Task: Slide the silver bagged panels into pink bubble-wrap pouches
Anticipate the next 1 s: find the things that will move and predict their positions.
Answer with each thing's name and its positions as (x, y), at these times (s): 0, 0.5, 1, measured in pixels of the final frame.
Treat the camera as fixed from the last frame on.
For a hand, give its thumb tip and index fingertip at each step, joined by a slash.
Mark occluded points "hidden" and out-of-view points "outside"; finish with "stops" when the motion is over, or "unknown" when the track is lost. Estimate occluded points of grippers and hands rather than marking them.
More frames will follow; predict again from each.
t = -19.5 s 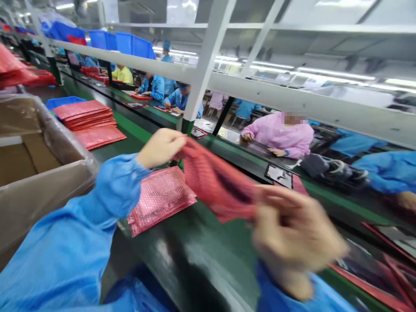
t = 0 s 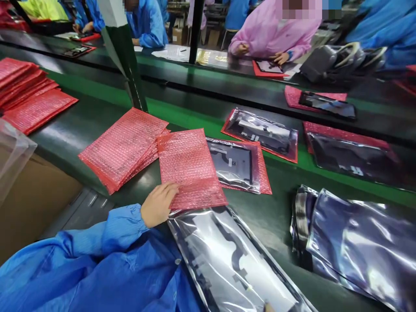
pink bubble-wrap pouch: (189, 169) (174, 171) (170, 164)
left hand: (171, 204)/(178, 196) (170, 227)/(171, 233) (163, 193)/(161, 181)

